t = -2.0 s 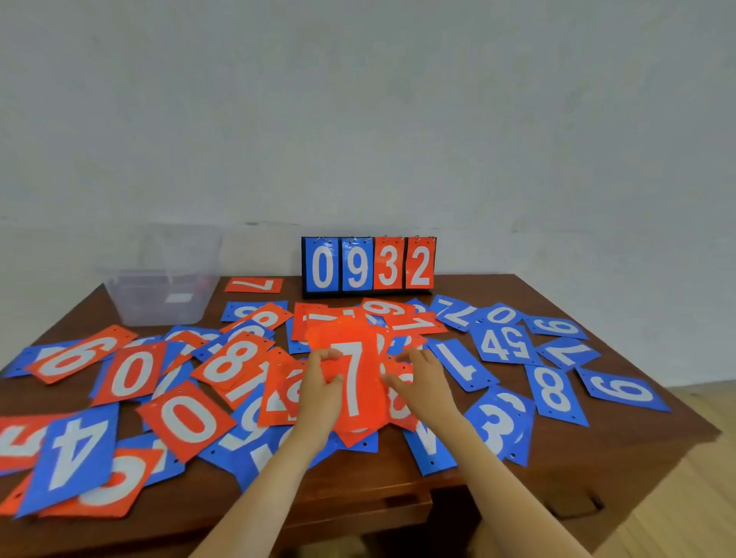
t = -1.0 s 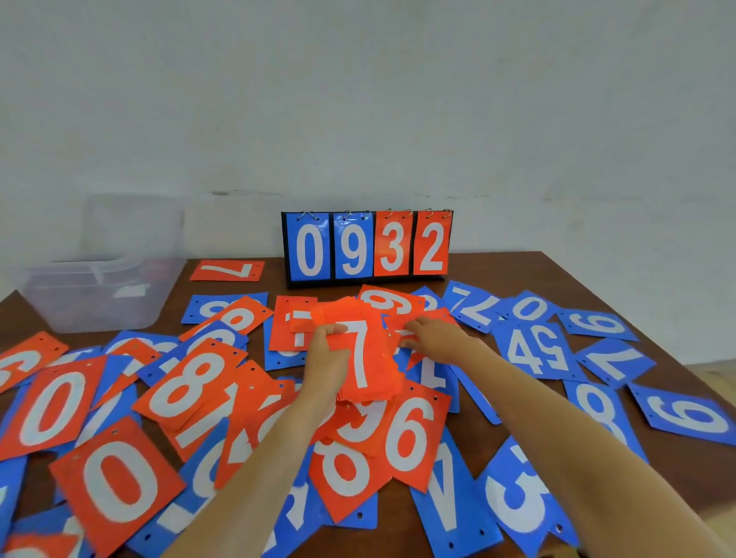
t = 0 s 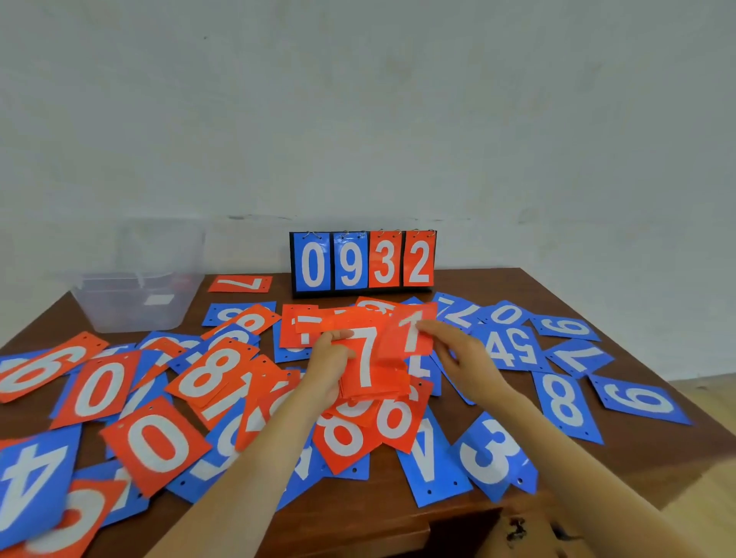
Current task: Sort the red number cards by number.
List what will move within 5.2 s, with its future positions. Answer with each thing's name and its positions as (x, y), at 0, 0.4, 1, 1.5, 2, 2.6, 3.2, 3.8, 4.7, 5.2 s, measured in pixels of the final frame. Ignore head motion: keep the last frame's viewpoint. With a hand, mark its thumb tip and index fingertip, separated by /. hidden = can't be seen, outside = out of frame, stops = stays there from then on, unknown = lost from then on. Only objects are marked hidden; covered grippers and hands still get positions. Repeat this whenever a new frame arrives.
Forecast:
stack of red number cards: (362, 357) (360, 358) (345, 347) (336, 340) (333, 344) (371, 381) (334, 403) (326, 409) (365, 366) (373, 370)
red card with number 1: (406, 333) (374, 356) (354, 345) (340, 338) (337, 345) hidden hidden hidden hidden hidden
red card with number 6: (377, 306) (377, 306) (377, 306) (382, 308) (412, 300) (397, 406) (339, 411) (330, 417) (369, 375) hidden
red card with number 6: (399, 413) (399, 413) (399, 413) (399, 413) (399, 413) (399, 413) (399, 413) (397, 405) (436, 367) (378, 375)
right hand: (436, 343)/(419, 324) (396, 367)/(385, 345) (390, 313)/(399, 302) (388, 318)/(417, 301) (432, 275)/(435, 266) (393, 349)/(408, 345) (407, 388)/(434, 368) (397, 406)/(430, 371) (466, 326)/(470, 313) (403, 337)/(407, 330)

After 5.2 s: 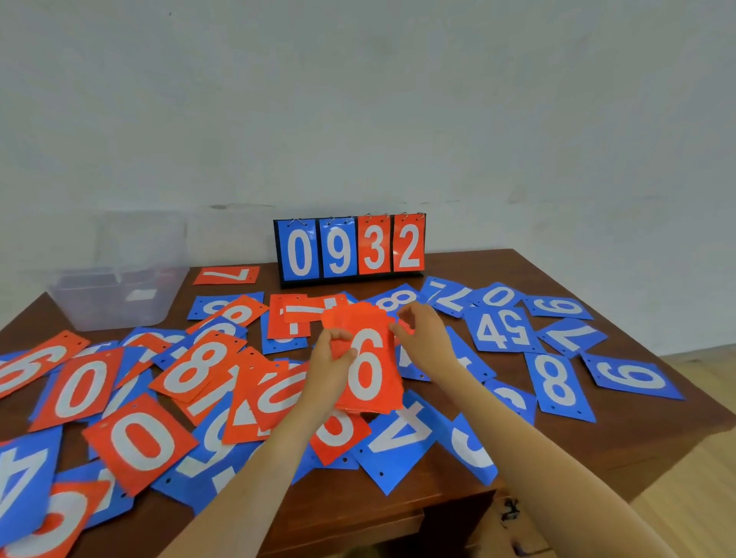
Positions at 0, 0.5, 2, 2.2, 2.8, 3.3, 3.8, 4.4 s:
stack of red number cards: (361, 359) (339, 346) (352, 398) (331, 406) (279, 409) (277, 402) (278, 404) (324, 395)
red card with number 6: (367, 364) (341, 349) hidden hidden hidden hidden hidden hidden
red card with number 3: hidden (397, 342) (368, 410) (342, 417) (285, 417) (283, 410) (284, 411) (329, 402)
left hand: (356, 346)/(354, 334) (327, 337)/(326, 325) (353, 382)/(338, 369) (330, 391)/(320, 377) (263, 398)/(259, 378) (263, 390)/(260, 369) (265, 390)/(259, 369) (309, 374)/(308, 366)
right hand: (392, 324)/(397, 316) (381, 332)/(406, 330) (366, 349)/(387, 352) (362, 355)/(380, 345) (331, 362)/(365, 328) (353, 359)/(352, 351) (346, 360)/(350, 347) (388, 355)/(373, 333)

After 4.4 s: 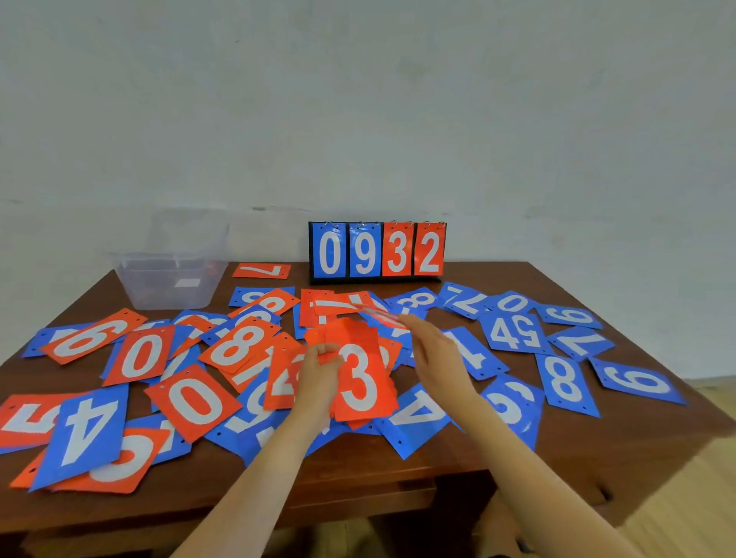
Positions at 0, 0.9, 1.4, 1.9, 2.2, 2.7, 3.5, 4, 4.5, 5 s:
stack of red number cards: (353, 372) (399, 372) (404, 378) (401, 369) (405, 392) (410, 386) (425, 366) (417, 369) (423, 364) (436, 355)
red card with number 0: (381, 316) (400, 378) (405, 383) (407, 373) (407, 397) (413, 387) (424, 366) (420, 371) hidden hidden
red card with number 0: (321, 371) (321, 371) (321, 371) (321, 371) (321, 371) (321, 371) (332, 371) (376, 346) (424, 365) (438, 353)
left hand: (341, 352)/(341, 345) (389, 369)/(359, 337) (398, 363)/(385, 322) (388, 367)/(378, 344) (396, 383)/(386, 346) (392, 381)/(400, 350) (339, 372)/(323, 341) (360, 340)/(364, 334) (399, 353)/(392, 348) (374, 366)/(349, 340)
right hand: (412, 337)/(399, 320) (410, 363)/(424, 332) (406, 367)/(412, 330) (408, 359)/(412, 343) (417, 394)/(400, 354) (431, 384)/(416, 358) (426, 365)/(431, 360) (425, 363)/(451, 339) (428, 361)/(449, 338) (444, 350)/(459, 329)

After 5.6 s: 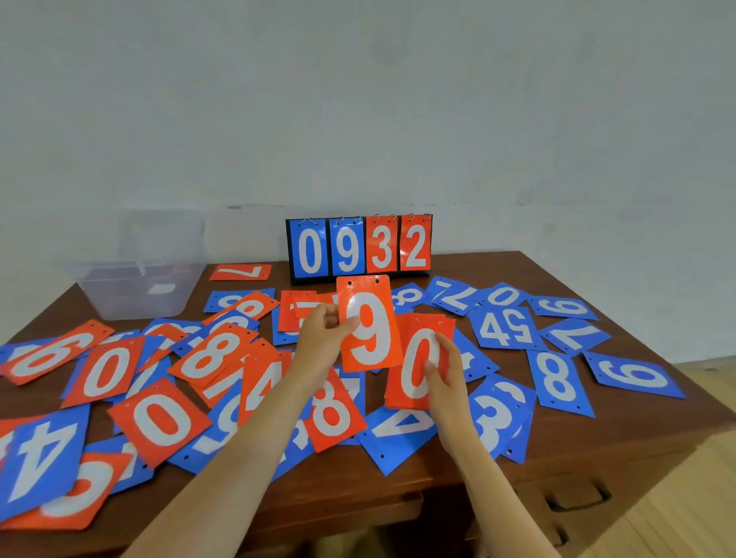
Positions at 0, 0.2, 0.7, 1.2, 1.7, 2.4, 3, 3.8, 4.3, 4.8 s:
stack of red number cards: (419, 361) (415, 366) (408, 394) (409, 403) (403, 402) (373, 360) (382, 313) (394, 337) (378, 358) (376, 340)
red card with number 9: (368, 323) (381, 364) (402, 415) (403, 427) (397, 422) hidden hidden hidden hidden hidden
red number card: (330, 413) (330, 413) (333, 409) (324, 404) (316, 329) (363, 363) (378, 314) (391, 339) hidden hidden
red number card: (316, 304) (316, 304) (316, 304) (316, 304) (316, 304) (316, 304) (327, 301) (330, 263) (368, 357) (372, 342)
left hand: (357, 312)/(349, 307) (375, 338)/(365, 334) (358, 424)/(343, 394) (333, 408)/(326, 422) (303, 362)/(291, 358) (337, 380)/(327, 376) (333, 314)/(323, 289) (315, 268)/(315, 261) (351, 354)/(341, 349) (317, 333)/(310, 318)
right hand: (428, 355)/(435, 331) (425, 351)/(427, 332) (411, 383)/(437, 355) (409, 391)/(437, 366) (403, 388)/(430, 363) (374, 352)/(400, 323) (390, 309)/(404, 291) (402, 330)/(419, 307) (374, 347)/(405, 320) (377, 333)/(385, 314)

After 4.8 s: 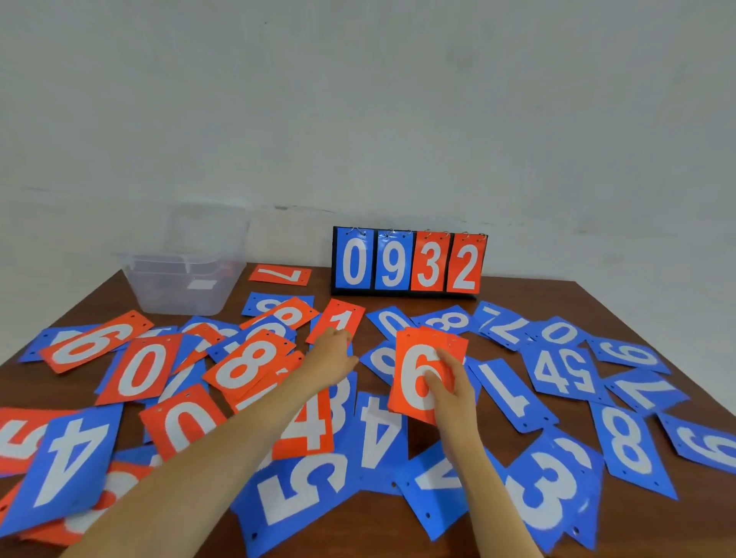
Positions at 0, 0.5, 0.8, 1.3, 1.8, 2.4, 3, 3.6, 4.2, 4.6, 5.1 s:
stack of red number cards: (425, 374) (402, 342) (407, 353) (408, 391) (405, 421) (403, 412) (412, 426) (403, 420) (346, 358) (332, 357) (369, 378)
red number card: (422, 376) (399, 341) (404, 353) (404, 387) (404, 438) hidden hidden hidden hidden hidden hidden
red card with number 1: (337, 321) (343, 319) (357, 271) (399, 377) (368, 385) (401, 398) (418, 411) hidden hidden hidden hidden
red card with number 4: (305, 422) (305, 422) (305, 422) (305, 422) (305, 422) (303, 414) (301, 377) (380, 416) (351, 353) (336, 352) (381, 366)
red card with number 8: (247, 362) (247, 362) (247, 362) (247, 362) (247, 362) (247, 362) (247, 362) (247, 362) (252, 356) (259, 354) (330, 363)
left hand: (358, 355)/(351, 336) (354, 329)/(340, 341) (346, 284)/(343, 281) (393, 411)/(396, 380) (346, 399)/(350, 390) (322, 419)/(286, 386) (295, 378)/(278, 356) (369, 409)/(352, 407) (261, 365)/(231, 338) (248, 346)/(238, 331) (310, 359)/(315, 355)
right hand: (427, 367)/(437, 346) (406, 335)/(403, 324) (409, 345)/(412, 325) (406, 388)/(405, 372) (412, 401)/(440, 361) (409, 406)/(407, 392) (429, 414)/(419, 390) (415, 403)/(431, 364) (353, 353)/(360, 326) (339, 352)/(347, 327) (375, 378)/(383, 347)

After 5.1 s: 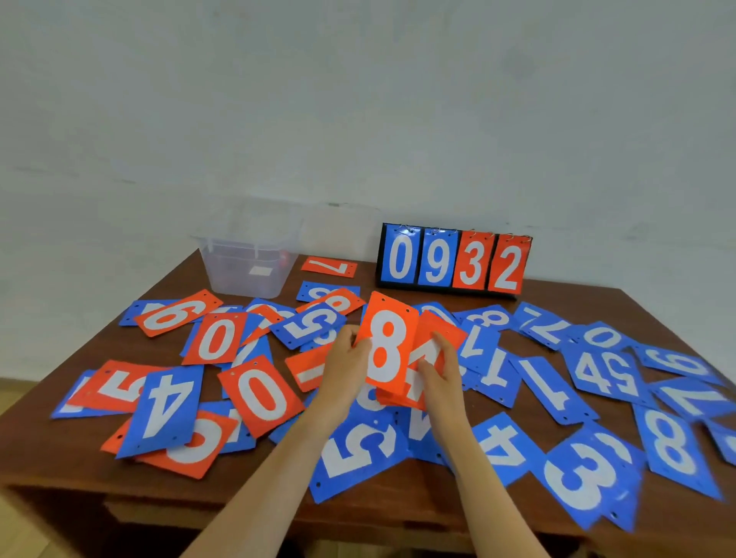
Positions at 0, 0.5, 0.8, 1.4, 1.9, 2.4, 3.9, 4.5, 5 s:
stack of red number cards: (419, 359) (462, 386) (452, 387) (437, 375) (429, 376) (439, 377) (397, 310) (411, 324) (448, 348)
red card with number 8: (385, 342) (455, 386) (449, 387) (436, 375) (429, 377) (439, 380) hidden hidden hidden
red card with number 1: (313, 367) (313, 367) (313, 367) (325, 363) (327, 327) (339, 276) (400, 309) (415, 324) (456, 352)
red card with number 8: (336, 303) (336, 303) (336, 303) (336, 303) (336, 303) (336, 303) (337, 304) (354, 261) (403, 301)
left hand: (368, 336)/(373, 333) (440, 377)/(426, 362) (425, 374)/(409, 354) (337, 374)/(310, 338) (305, 332)/(305, 321) (317, 283)/(320, 280) (339, 317)/(316, 299) (346, 260)/(345, 257) (394, 298)/(394, 291)
right hand: (424, 359)/(432, 332) (463, 379)/(486, 357) (459, 380)/(477, 353) (447, 368)/(461, 347) (439, 370)/(453, 347) (450, 371)/(467, 347) (408, 303)/(419, 288) (424, 316)/(436, 300) (463, 343)/(477, 321)

